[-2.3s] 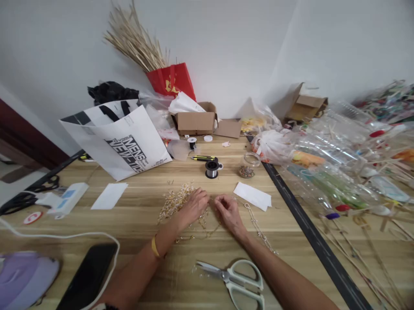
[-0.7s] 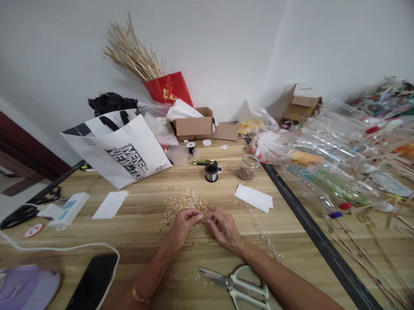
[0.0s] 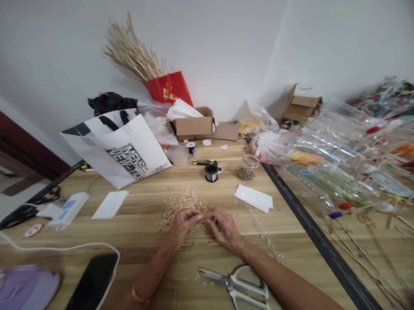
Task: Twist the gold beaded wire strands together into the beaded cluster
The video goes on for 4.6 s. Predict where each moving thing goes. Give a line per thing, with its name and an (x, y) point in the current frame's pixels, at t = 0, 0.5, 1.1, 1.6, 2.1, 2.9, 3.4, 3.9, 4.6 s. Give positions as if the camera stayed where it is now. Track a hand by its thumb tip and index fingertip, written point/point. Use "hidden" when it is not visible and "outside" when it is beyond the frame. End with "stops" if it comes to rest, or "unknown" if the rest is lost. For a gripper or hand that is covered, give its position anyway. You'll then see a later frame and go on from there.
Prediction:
gold beaded wire strand: (207, 234) (207, 234) (207, 234) (208, 234) (214, 237) (207, 235) (208, 235) (218, 230) (216, 231)
left hand: (202, 217)/(203, 217) (203, 217)/(203, 217) (205, 219)/(205, 220) (204, 216)/(204, 222) (206, 217)/(205, 220) (206, 217)/(205, 221) (203, 216)/(204, 217) (217, 238)/(218, 239) (211, 238)/(213, 241)
right hand: (209, 221)/(206, 222) (209, 221)/(207, 223) (208, 220)/(206, 222) (209, 220)/(208, 216) (226, 201)/(218, 205) (207, 222)/(208, 217) (209, 218)/(207, 220) (220, 202)/(220, 206) (222, 199)/(222, 203)

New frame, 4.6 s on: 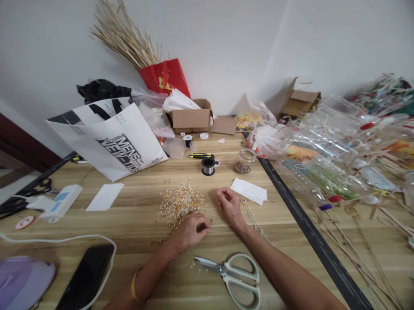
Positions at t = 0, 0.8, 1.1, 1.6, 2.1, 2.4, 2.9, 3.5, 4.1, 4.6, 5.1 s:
gold beaded wire strand: (212, 222) (210, 220) (207, 221) (207, 220) (206, 221) (206, 222) (208, 226) (212, 232) (214, 235) (209, 239) (208, 242)
left hand: (206, 229)/(209, 232) (209, 228)/(208, 222) (209, 218)/(204, 229) (208, 220)/(205, 222) (209, 221)/(203, 222) (208, 223)/(202, 222) (210, 227)/(205, 226) (210, 236)/(211, 238) (213, 245)/(213, 249) (201, 216)/(205, 217) (201, 209)/(204, 212)
right hand: (218, 192)/(218, 196) (218, 191)/(219, 196) (218, 192)/(219, 196) (216, 193)/(217, 197) (214, 195)/(215, 199) (214, 195)/(215, 199) (213, 198)/(213, 200) (209, 203)/(207, 204) (207, 209)/(205, 212) stops

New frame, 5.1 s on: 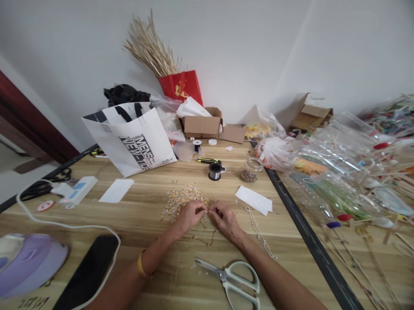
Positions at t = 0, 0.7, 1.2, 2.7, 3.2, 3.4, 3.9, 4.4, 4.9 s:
left hand: (206, 211)/(208, 215) (209, 212)/(210, 216) (210, 211)/(209, 215) (202, 214)/(202, 214) (197, 220)/(199, 222) (194, 220)/(196, 223) (190, 221)/(194, 224) (193, 217)/(197, 219) (192, 218)/(196, 220)

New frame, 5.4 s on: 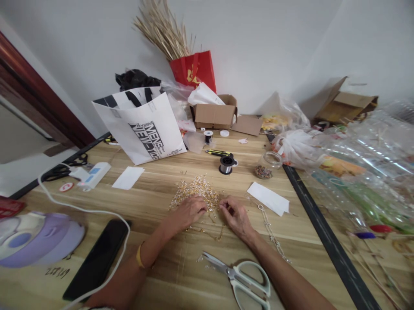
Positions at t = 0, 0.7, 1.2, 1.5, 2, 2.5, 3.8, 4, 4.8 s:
left hand: (206, 211)/(207, 214) (205, 210)/(208, 216) (201, 208)/(200, 212) (201, 211)/(200, 215) (188, 221)/(186, 227) (175, 220)/(175, 224) (206, 211)/(209, 215) (203, 207)/(207, 211) (205, 216)/(204, 219)

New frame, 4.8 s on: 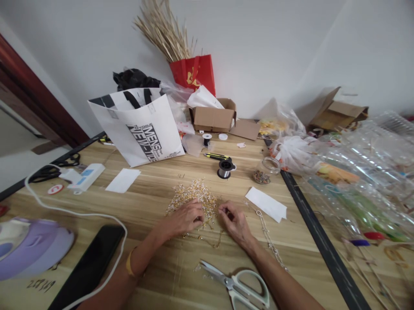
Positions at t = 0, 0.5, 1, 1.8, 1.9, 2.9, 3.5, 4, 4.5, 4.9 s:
left hand: (203, 222)/(202, 226) (205, 217)/(206, 221) (203, 215)/(203, 218) (207, 216)/(209, 218) (208, 217)/(209, 220) (202, 209)/(202, 213) (202, 209)/(202, 213) (204, 211)/(202, 213) (205, 209)/(202, 211) (207, 209)/(204, 211)

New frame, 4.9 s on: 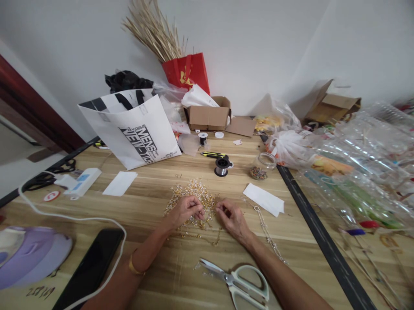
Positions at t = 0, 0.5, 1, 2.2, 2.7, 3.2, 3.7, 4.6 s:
left hand: (205, 207)/(201, 210) (204, 205)/(201, 207) (201, 204)/(200, 207) (160, 189)/(161, 191) (160, 188)/(160, 188) (203, 218)/(204, 215) (205, 211)/(207, 212) (207, 210)/(207, 209)

